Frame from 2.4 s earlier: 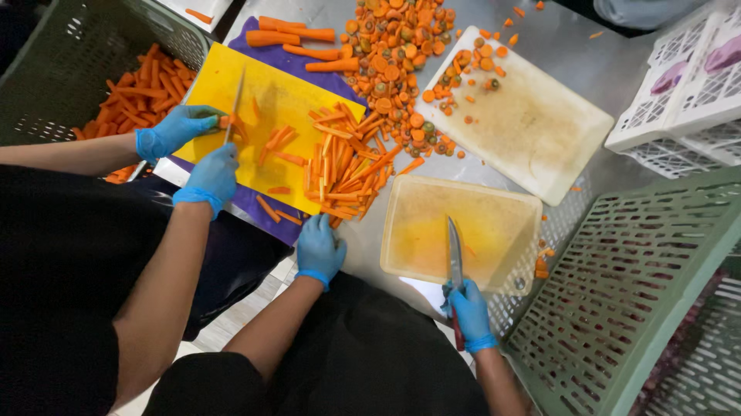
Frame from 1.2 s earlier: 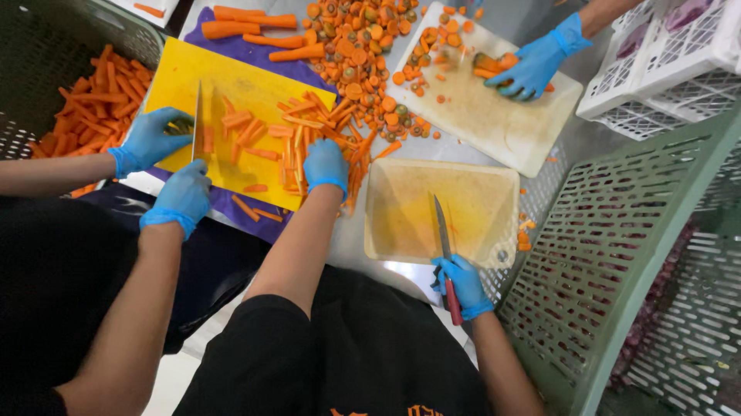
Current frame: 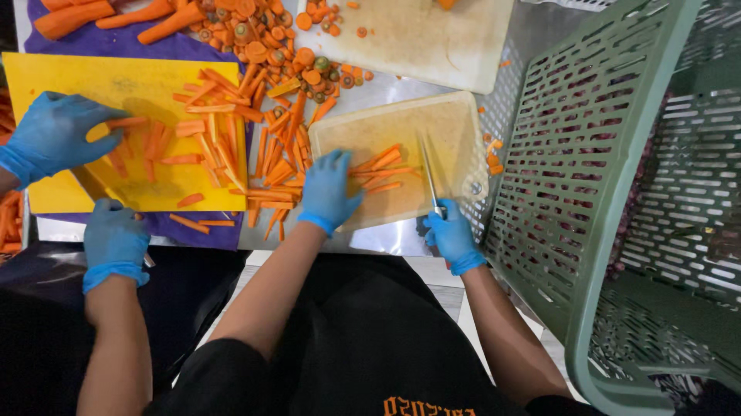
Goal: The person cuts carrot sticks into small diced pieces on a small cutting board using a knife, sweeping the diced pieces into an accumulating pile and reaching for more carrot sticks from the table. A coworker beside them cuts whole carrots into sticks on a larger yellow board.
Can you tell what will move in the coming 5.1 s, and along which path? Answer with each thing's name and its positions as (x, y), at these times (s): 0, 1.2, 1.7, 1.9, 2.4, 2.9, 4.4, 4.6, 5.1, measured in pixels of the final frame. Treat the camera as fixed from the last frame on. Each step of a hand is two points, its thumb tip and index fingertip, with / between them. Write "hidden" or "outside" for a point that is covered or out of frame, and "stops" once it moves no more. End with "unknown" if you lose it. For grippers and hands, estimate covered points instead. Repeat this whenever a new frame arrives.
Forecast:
red-handled kitchen knife: (434, 194) (421, 181) (411, 186) (408, 185) (406, 190) (411, 191) (389, 188) (388, 188) (395, 183)
left hand: (359, 192)/(348, 156) (366, 179)/(358, 165) (355, 176)/(347, 156) (355, 165)/(355, 156) (358, 157)/(358, 150) (382, 196)/(370, 139) (375, 187)/(365, 162) (375, 188)/(365, 163) (365, 192)/(346, 154)
right hand: (432, 212)/(432, 203) (419, 198)/(421, 181) (411, 205)/(413, 185) (410, 208)/(408, 191) (408, 209)/(410, 189) (411, 209)/(408, 194) (392, 209)/(403, 206) (390, 207)/(398, 204) (388, 214)/(405, 202)

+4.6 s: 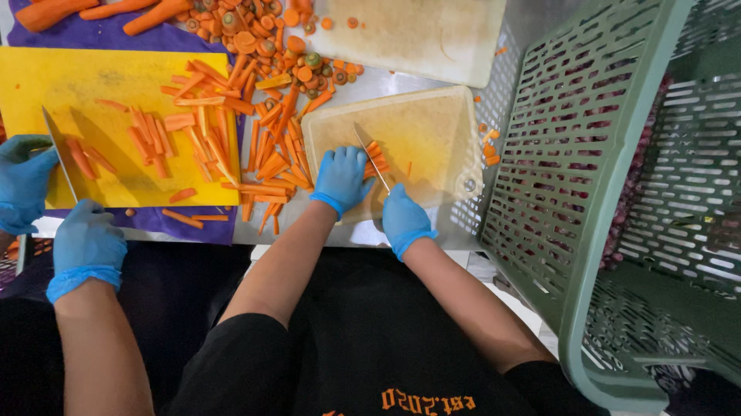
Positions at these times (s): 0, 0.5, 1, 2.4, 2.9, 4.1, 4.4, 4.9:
red-handled kitchen knife: (384, 180) (391, 176) (388, 173) (385, 187) (376, 186) (389, 204) (385, 206) (376, 209)
left hand: (372, 181)/(361, 155) (362, 185)/(341, 147) (369, 186)/(363, 171) (362, 188)/(359, 139) (355, 192)/(353, 144) (355, 193)/(346, 180) (354, 191)/(346, 180) (339, 209)/(332, 205)
right hand: (387, 200)/(395, 196) (385, 207)/(402, 195) (392, 199)/(403, 197) (384, 206)/(397, 202) (374, 210)/(388, 198) (399, 223)/(406, 213) (399, 225)/(403, 220) (385, 224)/(396, 218)

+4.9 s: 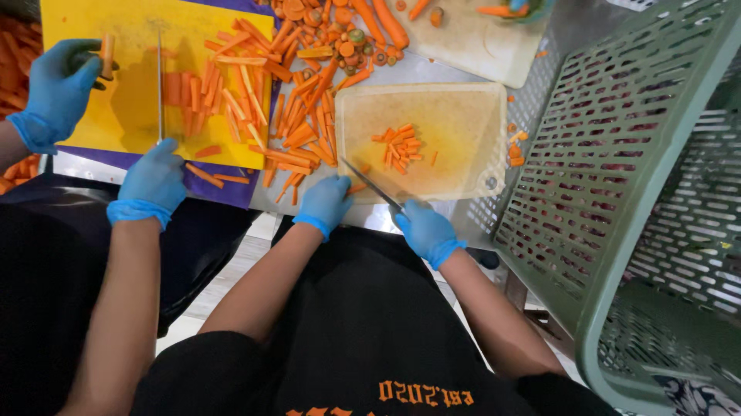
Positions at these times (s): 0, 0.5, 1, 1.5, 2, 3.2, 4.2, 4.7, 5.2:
red-handled kitchen knife: (389, 200) (402, 192) (397, 199) (390, 194) (412, 176) (423, 189) (422, 184) (415, 186) (428, 180)
bunch of carrot sticks: (399, 148) (399, 148) (399, 148) (399, 148) (419, 142) (452, 143) stops
bunch of carrot sticks: hidden hidden (291, 162) (305, 161) (285, 154) (399, 166) stops
left hand: (352, 195)/(345, 190) (371, 182)/(368, 169) (363, 181)/(362, 172) (304, 173)/(302, 149) (289, 165)/(278, 152) (384, 175)/(386, 164) (400, 171)/(398, 150) (403, 178)/(401, 155) (402, 172)/(397, 150)
right hand: (396, 216)/(408, 212) (407, 209)/(419, 205) (403, 217)/(413, 211) (394, 209)/(404, 206) (407, 186)/(406, 193) (419, 206)/(428, 206) (422, 205)/(431, 203) (417, 210)/(427, 211) (425, 197)/(437, 196)

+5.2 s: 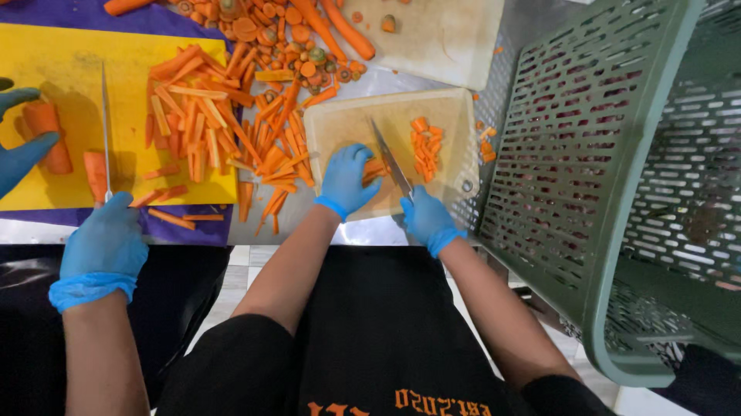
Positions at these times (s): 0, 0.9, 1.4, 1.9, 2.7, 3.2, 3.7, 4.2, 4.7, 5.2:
red-handled kitchen knife: (402, 183) (384, 186) (385, 194) (414, 188) (407, 199) (403, 190) (419, 184) (420, 190) stops
bunch of carrot sticks: (374, 171) (380, 163) (381, 160) (404, 147) stops
bunch of carrot sticks: hidden hidden hidden hidden hidden hidden (217, 122) (216, 116) (225, 101) (255, 115)
left hand: (376, 179)/(368, 158) (363, 185)/(359, 171) (346, 198)/(346, 188) (346, 212)/(344, 203) (364, 184)/(364, 176) (366, 183)/(367, 174) (244, 143)/(198, 137) (243, 133)/(228, 128) (255, 100)/(224, 101) (273, 123)/(255, 117)
right hand: (402, 200)/(413, 197) (390, 207)/(398, 207) (391, 209)/(402, 206) (414, 202)/(423, 200) (412, 217)/(423, 214) (405, 204)/(405, 206) (419, 201)/(425, 201) stops

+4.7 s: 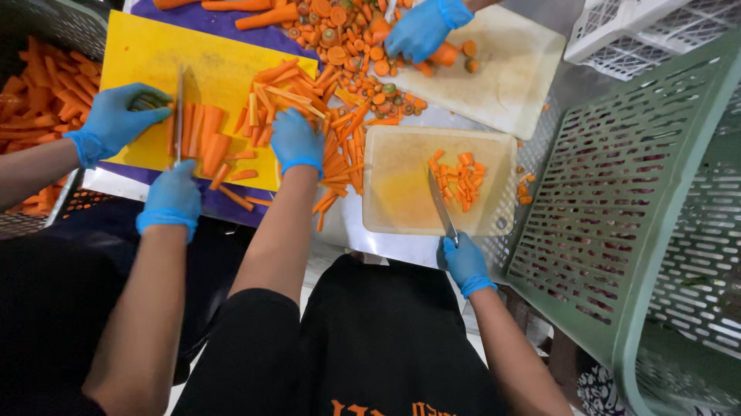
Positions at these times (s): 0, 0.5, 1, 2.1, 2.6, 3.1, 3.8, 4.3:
red-handled kitchen knife: (448, 228) (446, 228) (442, 232) (440, 212) (423, 217) (421, 215) (425, 215) (422, 221)
bunch of carrot sticks: (294, 116) (316, 132) (312, 132) (416, 194) (406, 193) (409, 196) (412, 198) (401, 196)
left hand: (318, 119)/(293, 116) (329, 141)/(315, 133) (318, 142)/(304, 134) (400, 193)/(405, 184) (399, 218)/(397, 167) (406, 216)/(402, 173) (413, 221)/(407, 173) (399, 215)/(389, 170)
right hand: (445, 239)/(451, 241) (443, 241)/(448, 239) (440, 244)/(445, 243) (435, 224)/(440, 233) (421, 237)/(431, 234) (417, 231)/(427, 229) (422, 234)/(431, 230) (420, 239)/(428, 236)

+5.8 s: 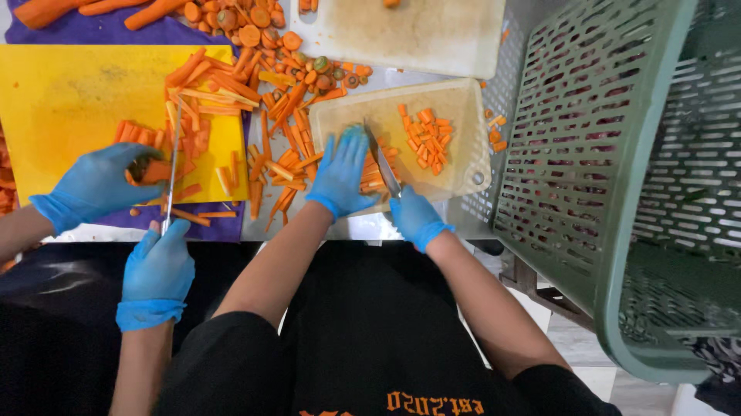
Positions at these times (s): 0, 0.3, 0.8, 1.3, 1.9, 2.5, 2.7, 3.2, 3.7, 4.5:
red-handled kitchen knife: (391, 181) (387, 188) (381, 192) (377, 194) (465, 237) (420, 235) (433, 203) (443, 199) (435, 201) (410, 186)
bunch of carrot sticks: (374, 170) (371, 164) (381, 166) (379, 168) (394, 155) (426, 155) stops
bunch of carrot sticks: hidden hidden hidden hidden (288, 172) (288, 172) (278, 171) (285, 156) (382, 179) (382, 164)
left hand: (376, 195)/(361, 136) (358, 201)/(333, 154) (367, 197)/(365, 142) (372, 201)/(362, 142) (410, 170)/(380, 127) (332, 162)/(320, 150) (302, 183)/(264, 167) (310, 170)/(296, 145) (383, 186)/(378, 171) (387, 184)/(372, 139)
right hand: (391, 204)/(396, 202) (390, 207)/(401, 206) (382, 215)/(393, 210) (375, 212)/(388, 209) (457, 249)/(455, 252) (430, 257)/(432, 243) (434, 222)/(444, 215) (442, 214)/(451, 210) (436, 218)/(444, 214) (408, 204)/(419, 203)

